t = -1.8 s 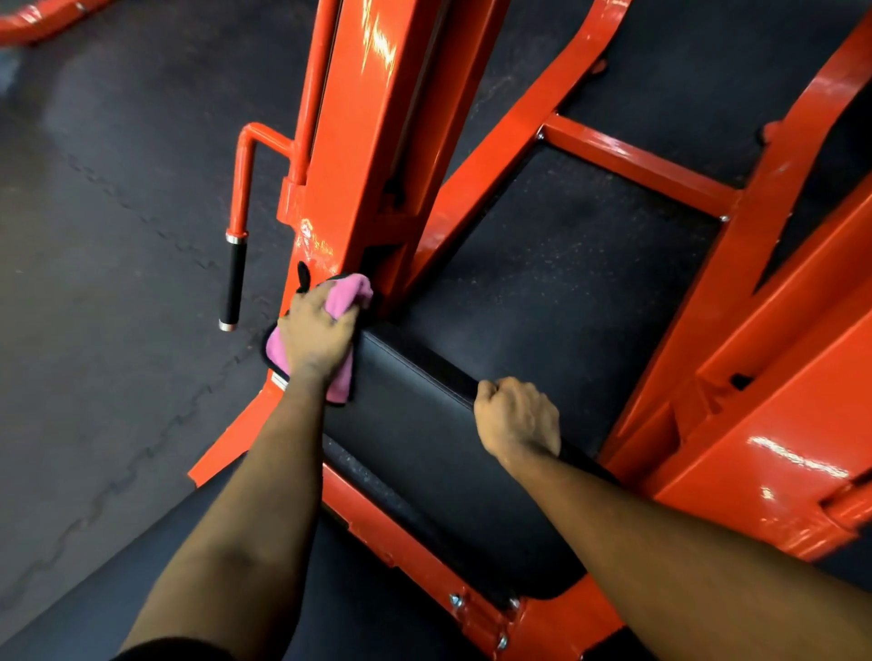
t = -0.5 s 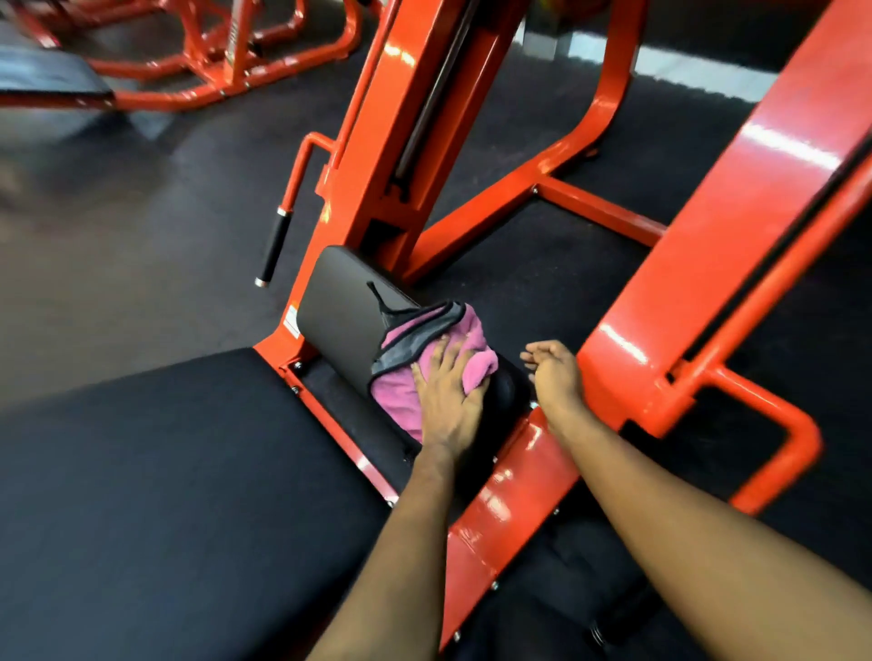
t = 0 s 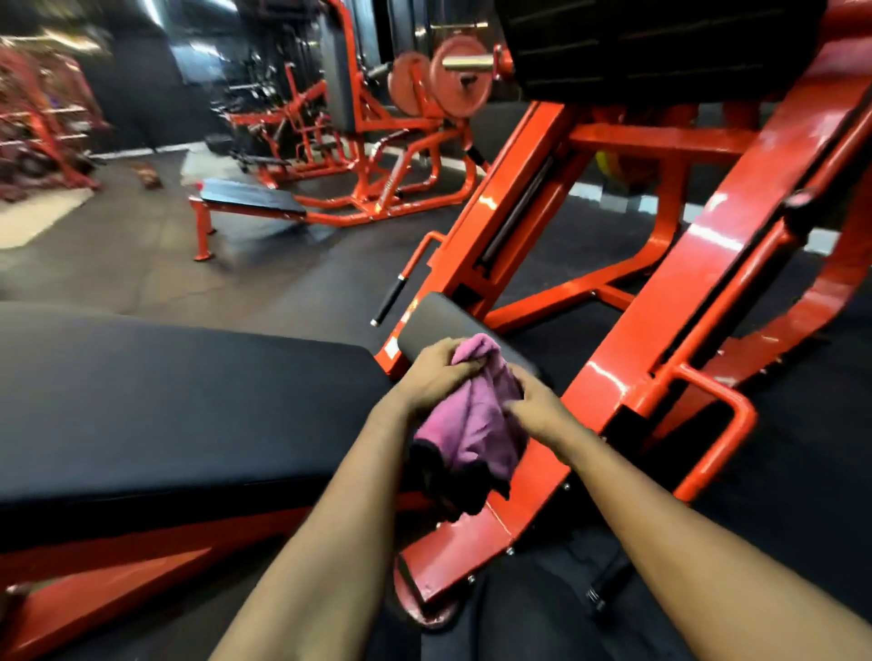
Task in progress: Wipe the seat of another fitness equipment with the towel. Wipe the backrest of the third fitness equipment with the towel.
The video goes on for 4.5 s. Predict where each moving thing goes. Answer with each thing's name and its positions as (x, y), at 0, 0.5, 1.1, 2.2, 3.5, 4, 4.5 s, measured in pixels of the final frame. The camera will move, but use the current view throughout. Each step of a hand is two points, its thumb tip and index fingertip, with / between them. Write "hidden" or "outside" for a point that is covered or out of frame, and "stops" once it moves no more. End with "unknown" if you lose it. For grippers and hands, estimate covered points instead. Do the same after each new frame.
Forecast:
pink towel with black trim: (471, 423) (392, 317) outside hidden outside outside (96, 40)
left hand: (476, 361)/(482, 360) (373, 262)/(367, 261) outside unknown
right hand: (492, 409)/(488, 376) (374, 341)/(408, 318) outside unknown

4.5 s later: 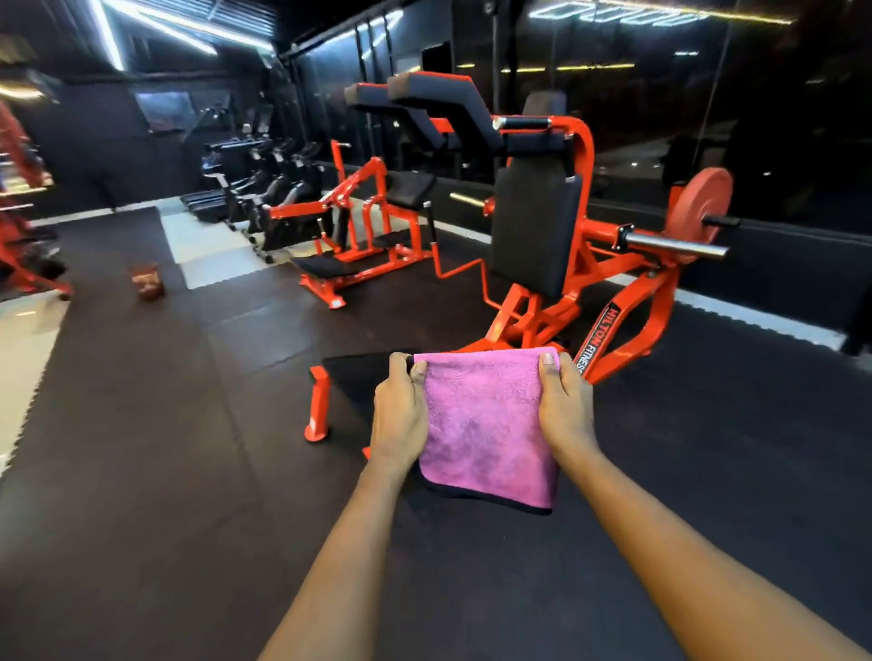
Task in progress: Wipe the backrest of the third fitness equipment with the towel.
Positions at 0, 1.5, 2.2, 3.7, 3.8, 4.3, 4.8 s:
pink towel with black trim: (486, 427) (537, 284) (475, 275) (524, 161) (526, 157) (526, 148) (529, 150)
left hand: (418, 360)/(418, 375) (527, 262)/(528, 264) (466, 248)/(467, 249) (506, 173)/(509, 167) stops
right hand: (549, 358)/(535, 374) (562, 276)/(559, 284) (493, 265)/(496, 273) (513, 174)/(515, 152) (513, 167)/(516, 148) (515, 156)/(515, 140) (520, 155)/(522, 140)

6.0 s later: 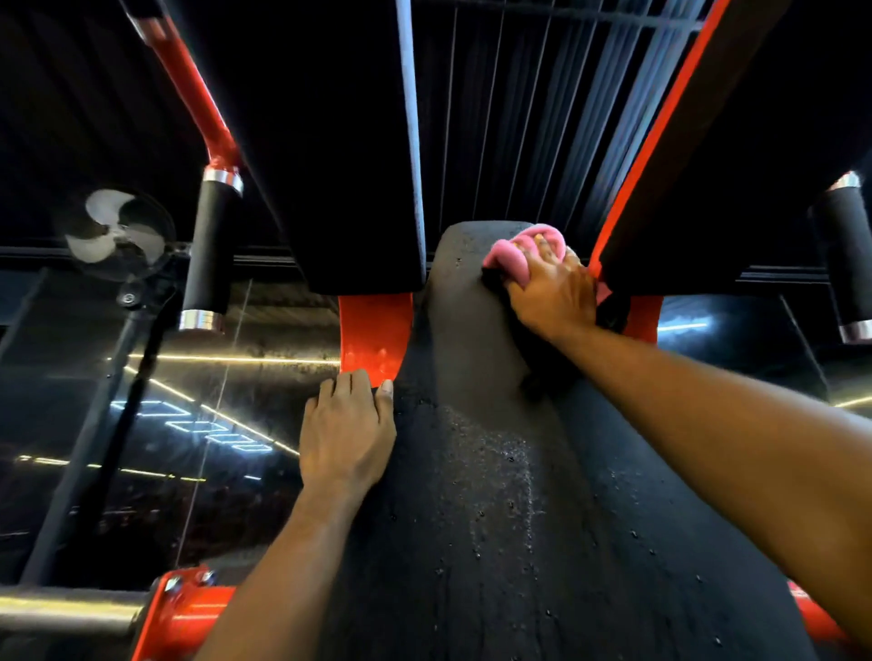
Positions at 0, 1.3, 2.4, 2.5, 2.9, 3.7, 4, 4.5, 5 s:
pink towel with black trim: (534, 266) (498, 244) (492, 257) (492, 271) (483, 298) (573, 337) (566, 317) (489, 246) (515, 221)
right hand: (502, 279)/(509, 260) (449, 273)/(442, 251) (433, 286)/(423, 257) (429, 316)/(418, 276) (445, 320)/(434, 275) (522, 335)/(546, 298) (508, 307)/(527, 293) (425, 274)/(433, 257) (474, 225)/(488, 221)

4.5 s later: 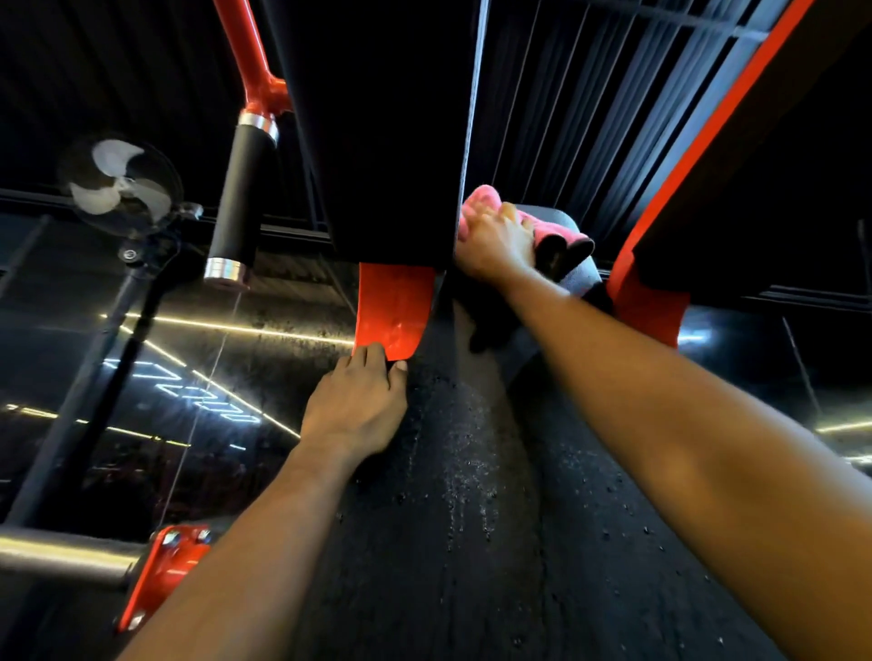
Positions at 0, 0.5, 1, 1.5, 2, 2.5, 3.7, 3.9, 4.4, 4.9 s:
pink towel with black trim: (520, 229) (547, 207) (564, 239) (516, 284) (580, 361) (517, 553) (568, 292) (564, 299) (549, 249) (565, 316)
left hand: (398, 361)/(383, 366) (399, 364)/(383, 368) (398, 361)/(383, 369) (395, 361)/(386, 370) (389, 366)/(405, 319) (459, 412)/(440, 406) (451, 300)/(444, 294) (408, 358)/(391, 352) (396, 357)/(388, 373) (393, 353)/(388, 380)
right hand: (452, 251)/(460, 236) (506, 206)/(519, 204) (533, 238)/(544, 223) (464, 312)/(463, 267) (550, 321)/(542, 337) (607, 402)/(556, 409) (515, 291)/(548, 245) (513, 297)/(537, 251) (492, 220)/(505, 210) (500, 366)/(513, 285)

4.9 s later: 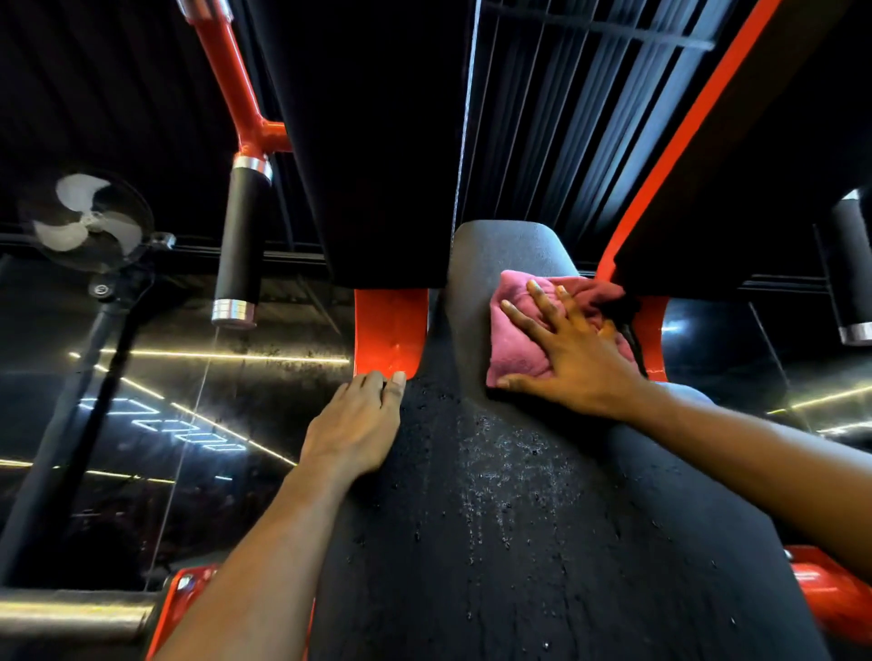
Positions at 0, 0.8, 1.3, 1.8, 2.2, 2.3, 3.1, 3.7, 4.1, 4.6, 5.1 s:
pink towel with black trim: (559, 327) (515, 256) (618, 352) (557, 256) (538, 334) (559, 336) (625, 413) (452, 408) (427, 407) (523, 433) (691, 436)
left hand: (398, 375)/(393, 402) (398, 374)/(387, 389) (395, 372)/(391, 398) (399, 380)/(389, 399) (397, 375)/(391, 397) (396, 375)/(389, 396) (397, 385)/(390, 394) (340, 534)/(342, 504) (308, 579)/(325, 550) (384, 527)/(368, 473) (461, 482)/(448, 430)
right hand: (502, 380)/(507, 300) (463, 268)/(462, 256) (571, 369)/(570, 324) (522, 250)/(532, 248) (486, 361)/(482, 328) (509, 361)/(506, 325) (557, 403)/(569, 368) (385, 442)/(390, 404) (353, 441)/(362, 405) (482, 459)/(456, 425) (647, 451)/(627, 405)

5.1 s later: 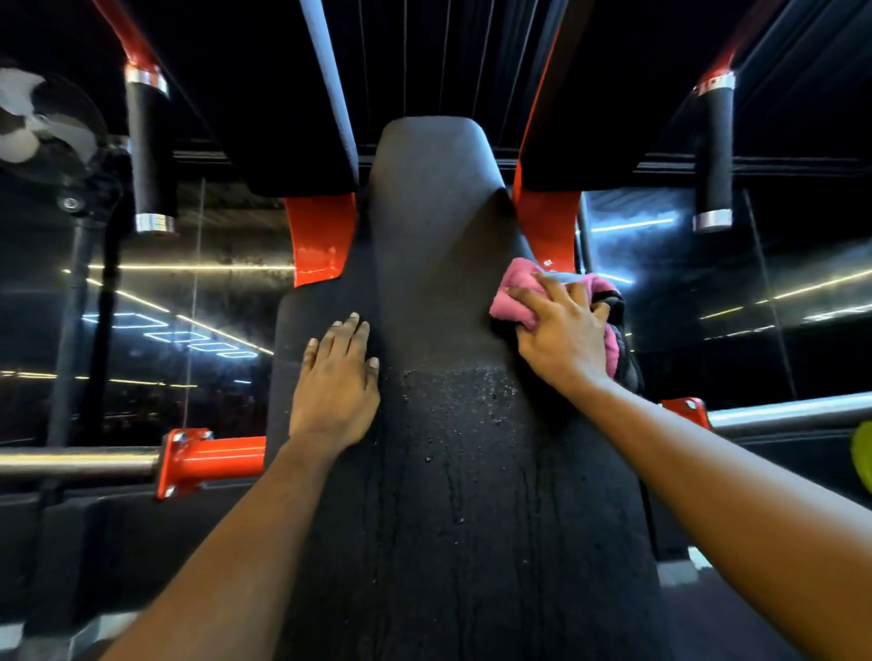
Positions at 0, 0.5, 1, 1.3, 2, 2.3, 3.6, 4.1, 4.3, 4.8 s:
pink towel with black trim: (561, 316) (564, 307) (340, 301) (363, 320) (526, 374) (450, 478) (292, 561) (291, 480) (308, 356) (315, 340)
left hand: (368, 358)/(361, 319) (330, 356)/(327, 319) (245, 407)/(245, 380) (270, 436)/(273, 410) (327, 408)/(329, 362) (385, 416)/(397, 360) (305, 473)/(280, 416) (256, 435)/(229, 413) (248, 300)/(239, 270) (362, 321)/(321, 275)
right hand: (525, 329)/(516, 293) (521, 297)/(533, 280) (299, 320)/(299, 303) (331, 352)/(318, 342) (503, 324)/(500, 310) (457, 404)/(443, 392) (323, 440)/(325, 448) (341, 395)/(348, 393) (354, 305)/(372, 303) (432, 305)/(423, 274)

